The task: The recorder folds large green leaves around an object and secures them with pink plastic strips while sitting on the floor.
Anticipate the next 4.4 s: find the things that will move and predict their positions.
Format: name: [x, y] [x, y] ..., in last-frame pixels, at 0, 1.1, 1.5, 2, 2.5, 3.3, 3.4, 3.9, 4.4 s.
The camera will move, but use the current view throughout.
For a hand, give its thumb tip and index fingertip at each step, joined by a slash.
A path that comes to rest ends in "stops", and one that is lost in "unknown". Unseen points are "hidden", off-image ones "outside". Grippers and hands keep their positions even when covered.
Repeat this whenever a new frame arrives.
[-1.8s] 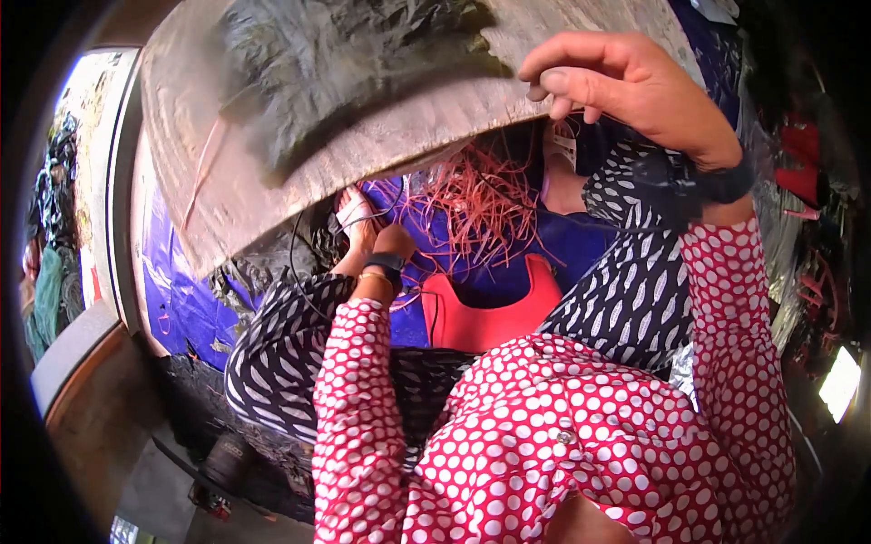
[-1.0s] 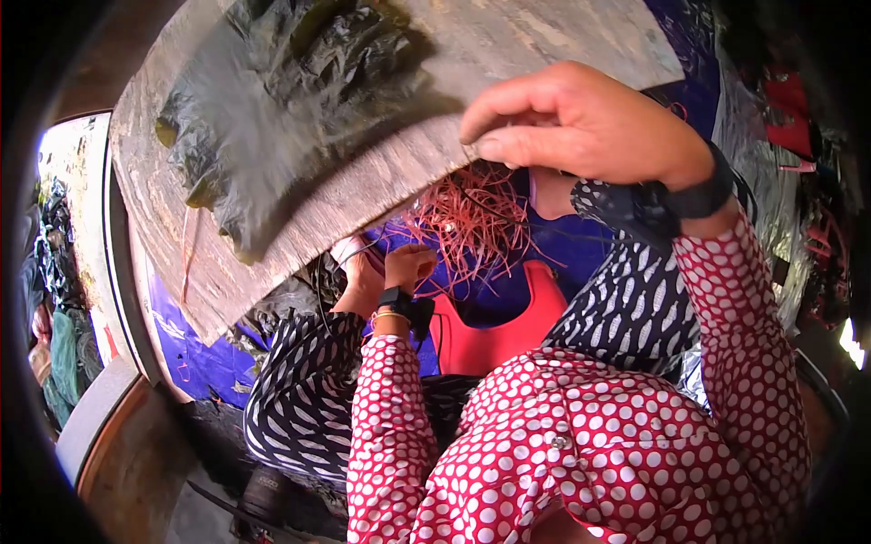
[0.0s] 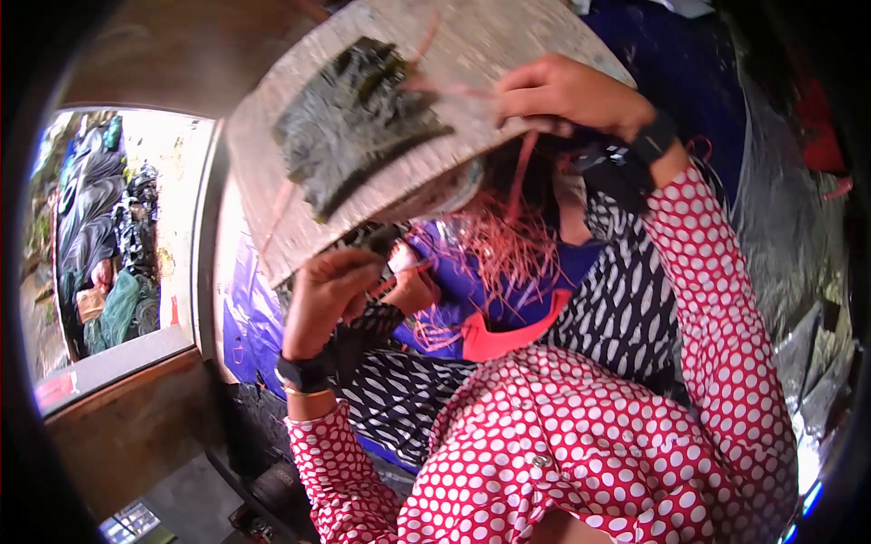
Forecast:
pink plastic strip: [525, 136] [474, 147] [494, 150] [488, 140] [483, 143] [477, 160] [476, 161] [447, 200] [524, 157]
pink plastic strip: hidden hidden hidden [453, 281] [398, 270] [379, 282] [379, 283] [379, 282] [431, 269]
left hand: [374, 271]/[382, 264] [427, 302]/[427, 305] [479, 302]/[474, 289] [442, 282]/[448, 277] [371, 278]/[381, 264] [340, 291]/[354, 280] [337, 292]/[351, 280] [346, 285]/[357, 273] [387, 245]/[403, 225]
right hand: [500, 108]/[504, 127] [490, 158]/[490, 168] [526, 141]/[530, 147] [515, 147]/[531, 149] [503, 153]/[505, 165] [498, 165]/[506, 178] [497, 166]/[507, 179] [470, 208]/[469, 222] [463, 252]/[428, 230]

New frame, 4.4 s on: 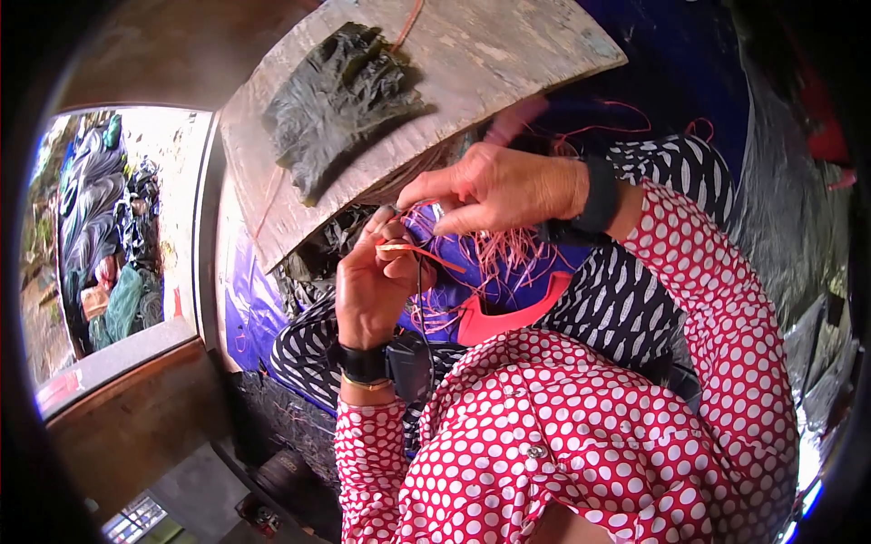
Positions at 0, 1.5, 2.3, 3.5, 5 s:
pink plastic strip: [506, 129] [610, 41] [562, 26] [543, 46] [623, 36]
pink plastic strip: [415, 250] [665, 48] [589, 8] [598, 100] [682, 115]
bunch of pink plastic strips: [497, 248] [497, 248] [508, 230] [318, 276] [475, 217]
left hand: [369, 226]/[386, 205] [474, 273]/[482, 265] [505, 287]/[493, 288] [230, 278]/[250, 264] [444, 248]/[447, 225]
right hand: [444, 231]/[407, 209] [563, 27]/[564, 66] [497, 31]/[522, 72] [498, 65]/[506, 84] [572, 79]/[554, 73]

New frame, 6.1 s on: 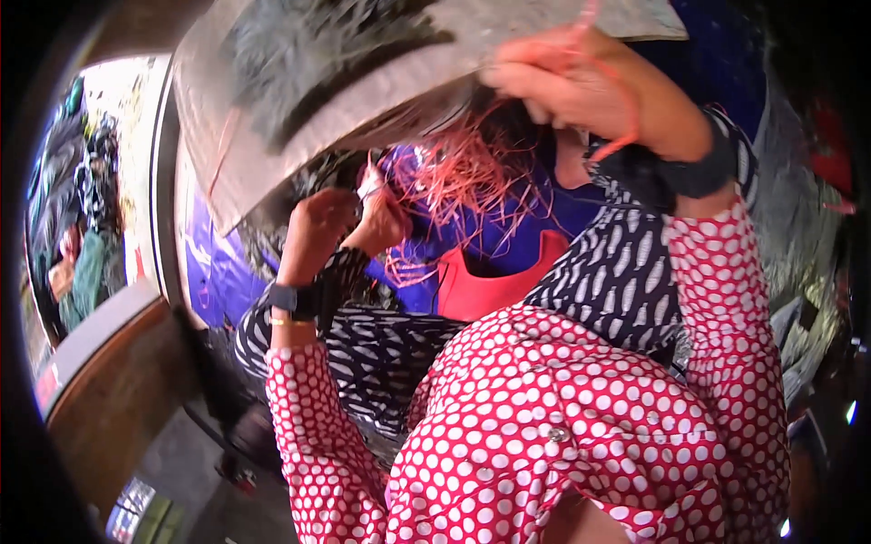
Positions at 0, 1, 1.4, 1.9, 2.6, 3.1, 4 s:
pink plastic strip: [577, 38] [604, 50] [616, 82] [593, 41] [502, 28] [493, 41] [583, 13]
pink plastic strip: [626, 102] [580, 142] [611, 155] [637, 108] [551, 86] [504, 97] outside
left hand: [346, 210]/[352, 204] [429, 272]/[423, 278] [473, 253]/[467, 261] [440, 222]/[444, 224] [258, 256]/[271, 238] [151, 306]/[162, 266] [382, 207]/[377, 175]
right hand: [490, 86]/[513, 98] [515, 104]/[522, 108] [507, 115]/[514, 110] [495, 76]/[534, 91] [460, 74]/[483, 89] [444, 129]/[409, 73] outside/[557, 8]

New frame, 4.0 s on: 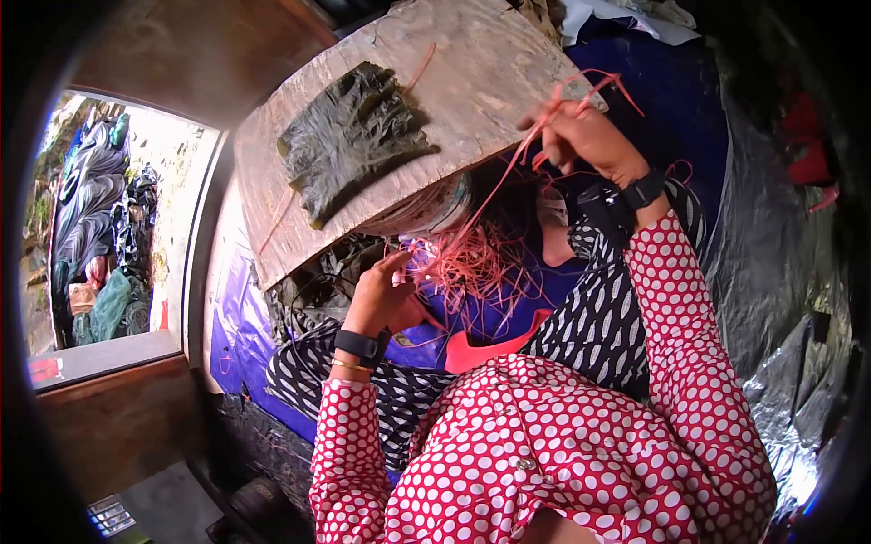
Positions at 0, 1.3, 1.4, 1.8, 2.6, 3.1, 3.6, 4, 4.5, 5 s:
pink plastic strip: [538, 129] [410, 179] [406, 177] [426, 163] [424, 191] [462, 188] [306, 216] [368, 207] [402, 200] [414, 208]
left hand: [409, 283]/[406, 259] [418, 189]/[431, 197] [411, 188]/[425, 197] [447, 197]/[462, 204] [382, 167]/[399, 165] [312, 205]/[320, 208] [295, 215]/[308, 208] [225, 250]/[235, 236] [279, 253]/[286, 250] [292, 255]/[301, 251]
right hand: [538, 113]/[522, 129] [445, 237]/[445, 238] [443, 235]/[442, 237] [435, 176]/[429, 176] [443, 184]/[444, 196] [480, 133]/[478, 146] [390, 255]/[362, 216] [450, 181]/[454, 187] [519, 130]/[524, 136] [537, 134]/[547, 141]

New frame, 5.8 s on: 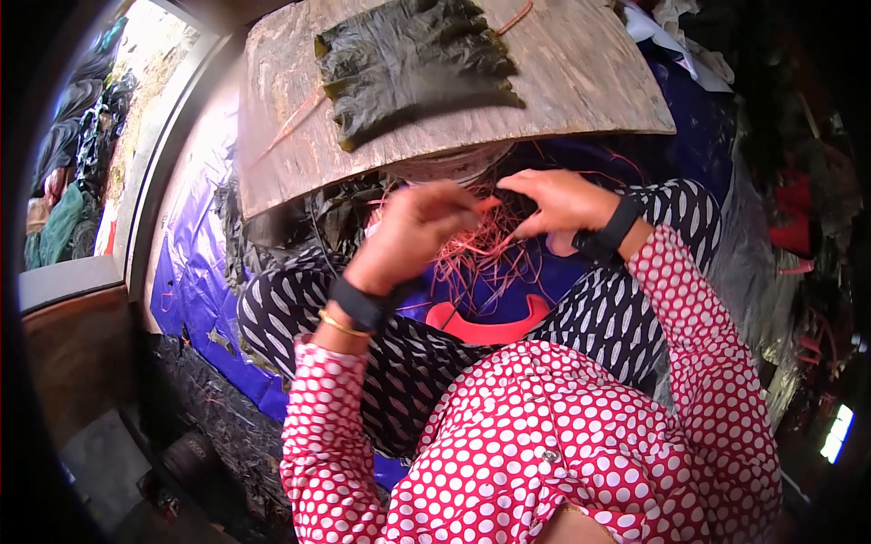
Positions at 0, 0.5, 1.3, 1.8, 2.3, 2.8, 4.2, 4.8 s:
pink plastic strip: [487, 204] [466, 243] [496, 244] [501, 182] [490, 164] [546, 104] [462, 204] [526, 192]
bunch of pink plastic strips: [479, 248] [479, 248] [484, 239] [493, 244] [553, 242] [509, 189] outside [112, 123]
left hand: [474, 218]/[476, 216] [377, 239]/[376, 234] [467, 255]/[464, 243] [455, 258]/[451, 257] [413, 210]/[433, 196] [354, 207]/[363, 170] unknown
right hand: [519, 215]/[503, 182] [484, 250]/[489, 248] [527, 247]/[535, 243] [520, 196]/[523, 195] [502, 183]/[492, 181] [566, 120]/[544, 119] [467, 223]/[462, 231] [536, 202]/[543, 210]

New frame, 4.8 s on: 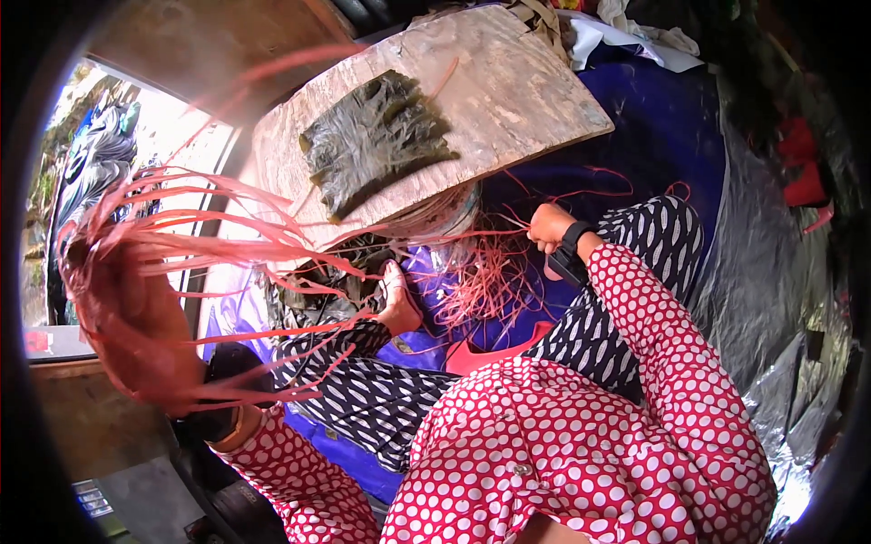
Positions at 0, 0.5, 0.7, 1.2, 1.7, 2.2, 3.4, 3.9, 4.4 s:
pink plastic strip: [517, 228] [496, 215] [486, 233] [424, 190] [438, 255] [389, 152] [391, 173] [465, 149] [466, 181]
bunch of pink plastic strips: [170, 231] [435, 278] [473, 285] stops
pink plastic strip: [301, 204] [301, 204] [301, 204] [301, 204] [270, 218] [275, 210] [119, 422] [437, 255] [425, 214]
left hand: [116, 263]/[105, 236] [391, 303]/[417, 269] [428, 303]/[435, 275] [311, 211]/[311, 199] [282, 216]/[275, 208] [288, 223]/[290, 222] [123, 455]/[120, 454] [363, 244]/[368, 234] [406, 231]/[414, 230]
right hand: [528, 236]/[536, 242] [513, 225]/[522, 226] [509, 238]/[515, 236] [442, 196]/[445, 209] [439, 215]/[448, 240] [395, 163]/[406, 173] [399, 188]/[403, 201] [466, 161]/[459, 178] [469, 197]/[468, 218]

